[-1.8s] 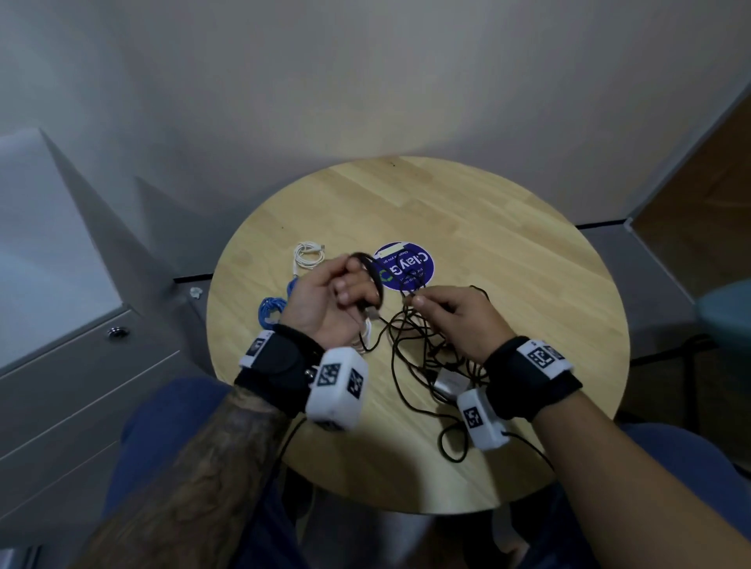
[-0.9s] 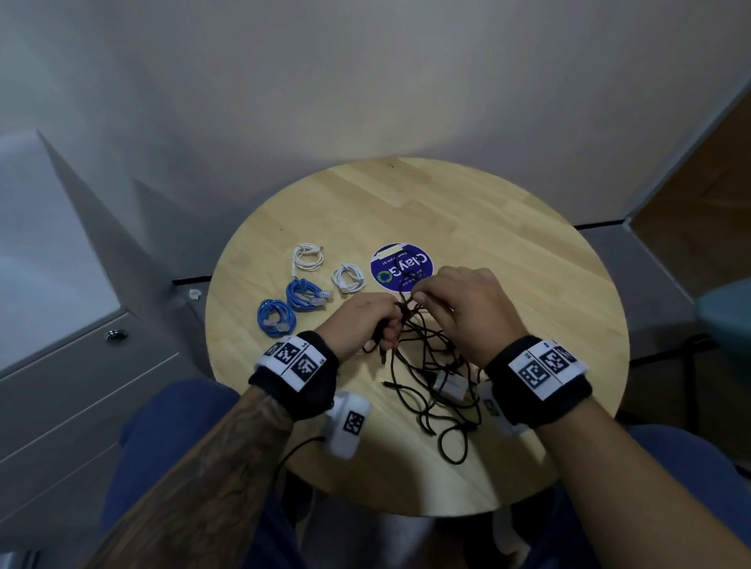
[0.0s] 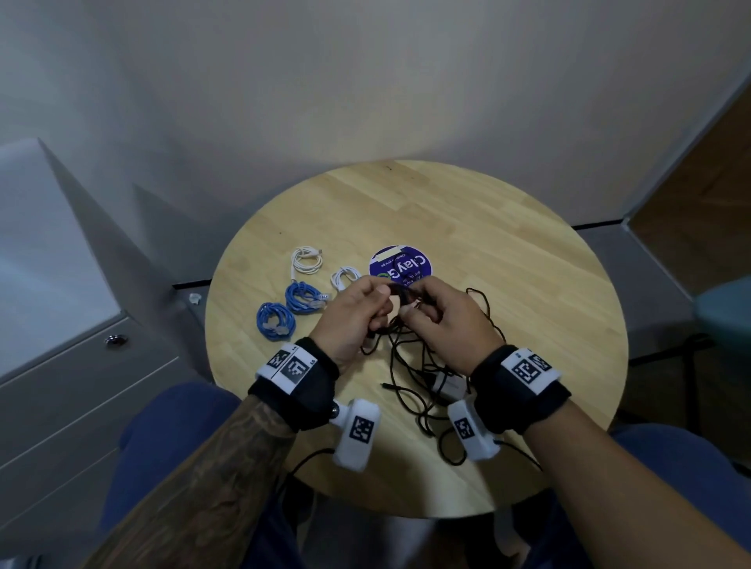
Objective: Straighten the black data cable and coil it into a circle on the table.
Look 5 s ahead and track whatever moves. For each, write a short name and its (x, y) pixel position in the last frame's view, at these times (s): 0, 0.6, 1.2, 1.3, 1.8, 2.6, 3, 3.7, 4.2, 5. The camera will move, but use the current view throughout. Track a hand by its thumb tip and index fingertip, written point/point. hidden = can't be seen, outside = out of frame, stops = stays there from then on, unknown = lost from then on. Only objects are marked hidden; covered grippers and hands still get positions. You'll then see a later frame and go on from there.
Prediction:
small coiled black cable: (397, 303) (403, 309) (396, 304) (399, 304) (403, 316) (395, 324) (399, 326) (400, 311) (399, 317) (406, 301)
left hand: (382, 291)/(395, 290) (387, 296)/(398, 294) (383, 291)/(382, 293) (390, 296)/(387, 292) (401, 307)/(403, 300) (411, 311)/(397, 318) (405, 320)/(396, 310) (394, 302)/(404, 294) (394, 304)/(401, 293) (405, 292)/(420, 267)
right hand: (405, 308)/(410, 307) (416, 299)/(413, 291) (388, 310)/(395, 284) (398, 306)/(402, 286) (416, 296)/(406, 288) (408, 308)/(400, 306) (409, 302)/(398, 298) (440, 274)/(435, 264) (406, 296)/(400, 309) (406, 302)/(409, 287)

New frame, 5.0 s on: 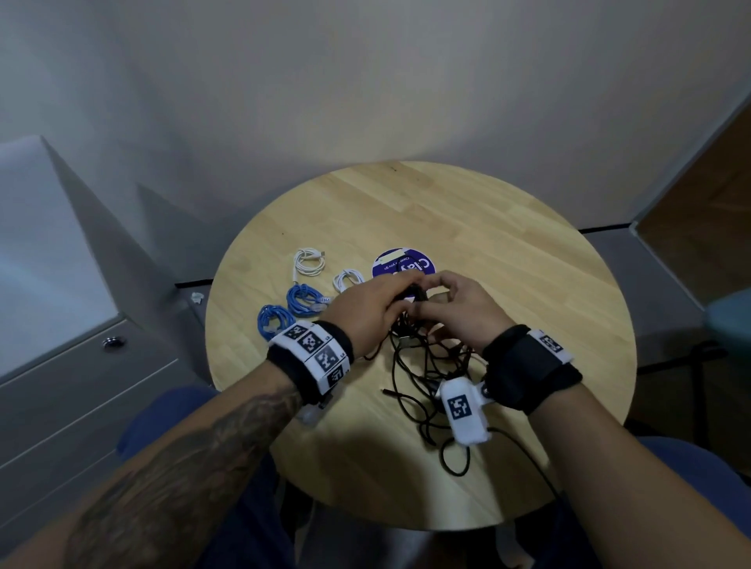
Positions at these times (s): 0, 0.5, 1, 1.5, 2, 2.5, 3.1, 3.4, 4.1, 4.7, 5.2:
small coiled black cable: (408, 307) (399, 309) (398, 311) (400, 310) (371, 261) (388, 287) (382, 295) stops
black cable with white charger: (444, 371) (444, 371) (444, 371) (444, 371) (444, 371) (444, 371) (447, 392) (453, 342) (454, 266) (464, 270) (460, 235)
loose tangled black cable: (422, 397) (422, 397) (422, 397) (422, 397) (422, 397) (422, 397) (419, 380) (430, 386) (455, 357) (467, 344) (453, 385)
left hand: (408, 299)/(424, 272) (391, 288)/(397, 290) (390, 294)/(396, 287) (392, 295)/(394, 290) (367, 250)/(363, 246) (387, 270)/(392, 264) (398, 327)/(401, 328) (424, 346)/(433, 320) (461, 291)/(463, 295) (415, 186)/(433, 193) (444, 156)/(462, 158)
right hand: (408, 308)/(412, 293) (405, 313)/(400, 287) (402, 309)/(400, 295) (409, 306)/(401, 308) (414, 347)/(420, 346) (445, 337)/(439, 339) (418, 366)/(440, 379) (474, 267)/(462, 282) (506, 177)/(485, 189) (505, 304)/(496, 321) (460, 240)/(446, 239)

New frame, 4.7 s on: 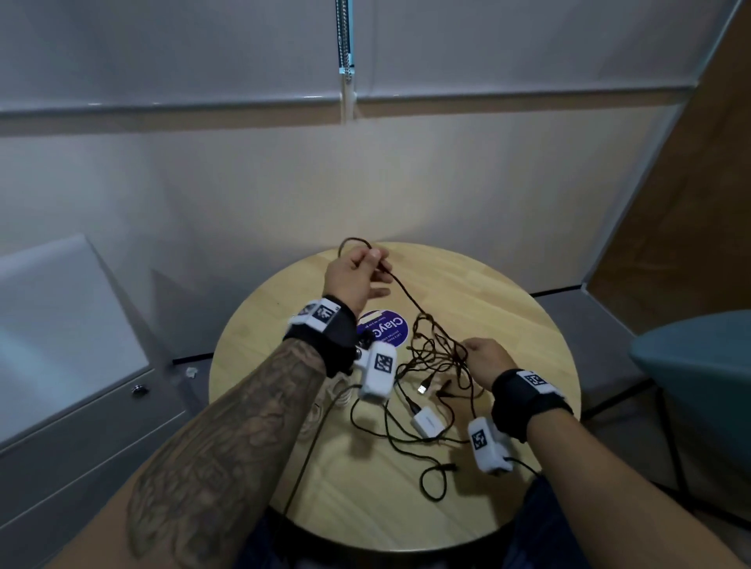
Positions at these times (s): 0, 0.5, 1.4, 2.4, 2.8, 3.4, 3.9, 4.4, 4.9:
black cable with white charger: (420, 314) (408, 285) (441, 268) (442, 270) (449, 272) (439, 314) (448, 305) (446, 298) (407, 308)
loose tangled black cable: (434, 381) (415, 399) (415, 399) (422, 416) (419, 412) (426, 405) (429, 406) (416, 439) (416, 439)
left hand: (376, 255)/(389, 259) (391, 235)/(404, 235) (366, 298)/(380, 306) (425, 348)/(431, 342) (415, 342)/(419, 340) (405, 346)/(411, 322) (407, 338)/(416, 336) (397, 295)/(409, 300) (348, 261)/(363, 262)
right hand: (457, 342)/(453, 357) (407, 287)/(399, 288) (465, 226)/(464, 228) (428, 232)/(428, 227) (422, 229)/(428, 221) (427, 291)/(435, 307) (441, 285)/(442, 291) (436, 291)/(434, 293) (450, 294)/(447, 338)

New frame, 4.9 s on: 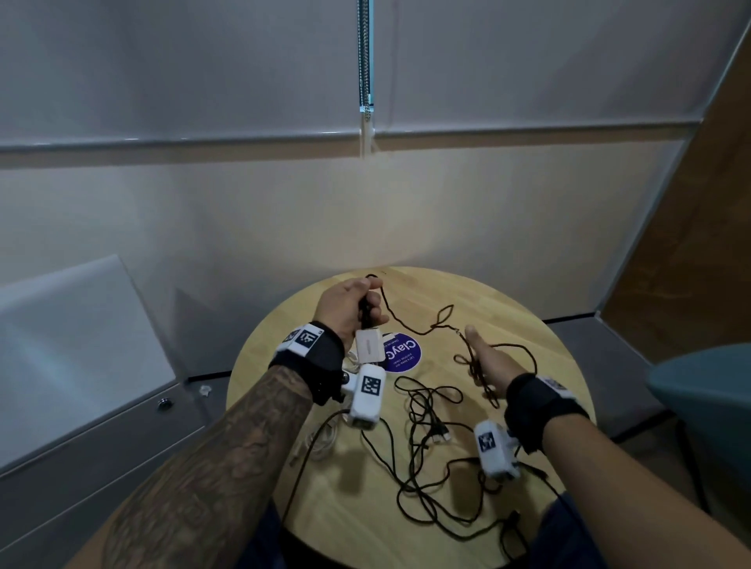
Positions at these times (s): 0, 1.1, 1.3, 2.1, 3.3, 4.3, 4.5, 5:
black cable with white charger: (422, 331) (386, 287) (380, 275) (415, 290) (386, 276) (383, 258) (380, 259) (435, 291)
left hand: (368, 285)/(382, 287) (360, 226)/(373, 220) (345, 229)/(355, 220) (375, 287)/(360, 300) (354, 234)/(356, 222) (336, 201)/(354, 190) (335, 210)/(345, 202) (413, 287)/(403, 302)
right hand: (465, 319)/(462, 362) (402, 312)/(394, 326) (399, 323)/(398, 339) (442, 289)/(455, 283) (405, 313)/(396, 316) (415, 310)/(407, 317) (409, 327)/(402, 335) (441, 266)/(440, 282)

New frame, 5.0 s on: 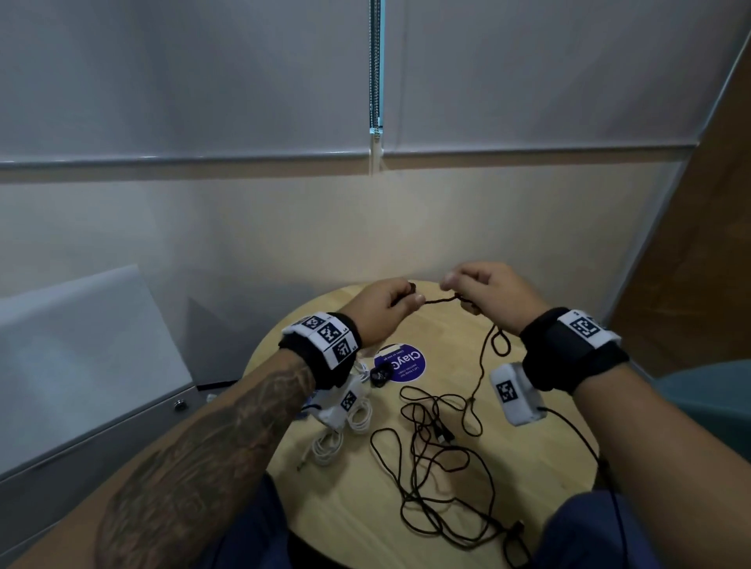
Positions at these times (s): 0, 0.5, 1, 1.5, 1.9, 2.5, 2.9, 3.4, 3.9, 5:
black cable with white charger: (440, 300) (425, 289) (420, 280) (425, 332) (421, 286) (422, 292) (423, 297) (391, 284) (416, 319) (393, 313)
left hand: (419, 296)/(410, 310) (332, 259)/(329, 274) (329, 296)/(316, 309) (355, 279)/(351, 290) (403, 281)/(396, 294) (395, 302)/(391, 320) (405, 252)/(415, 254) (366, 246)/(376, 241) (421, 281)/(436, 294) (408, 277)/(418, 294)
right hand: (446, 277)/(445, 292) (484, 255)/(477, 291) (520, 245)/(517, 275) (489, 308)/(506, 339) (421, 311)/(423, 304) (452, 262)/(461, 290) (444, 269)/(447, 297) (413, 317)/(410, 327) (441, 264)/(437, 274) (423, 271)/(415, 264)

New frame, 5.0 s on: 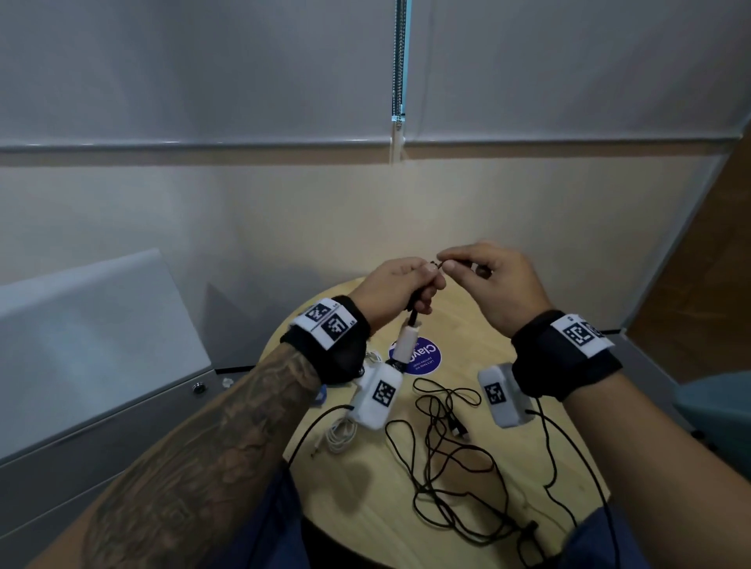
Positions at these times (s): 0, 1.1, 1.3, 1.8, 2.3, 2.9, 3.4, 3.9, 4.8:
black cable with white charger: (414, 305) (402, 319) (407, 313) (368, 306) (398, 350) (408, 357) (378, 355) (396, 366) (403, 375)
left hand: (430, 268)/(440, 286) (411, 278)/(423, 309) (393, 257)/(411, 275) (360, 273)/(371, 273) (415, 307)/(411, 333) (405, 317)/(411, 338) (366, 325)/(365, 340) (384, 335)/(382, 353) (400, 338)/(408, 353)
right hand: (447, 262)/(439, 255) (434, 275)/(428, 278) (436, 293)/(420, 296) (413, 339)/(405, 350) (437, 302)/(432, 306) (416, 354)/(414, 356) (419, 355)/(413, 360) (420, 356)/(420, 351) (405, 352)/(410, 351)

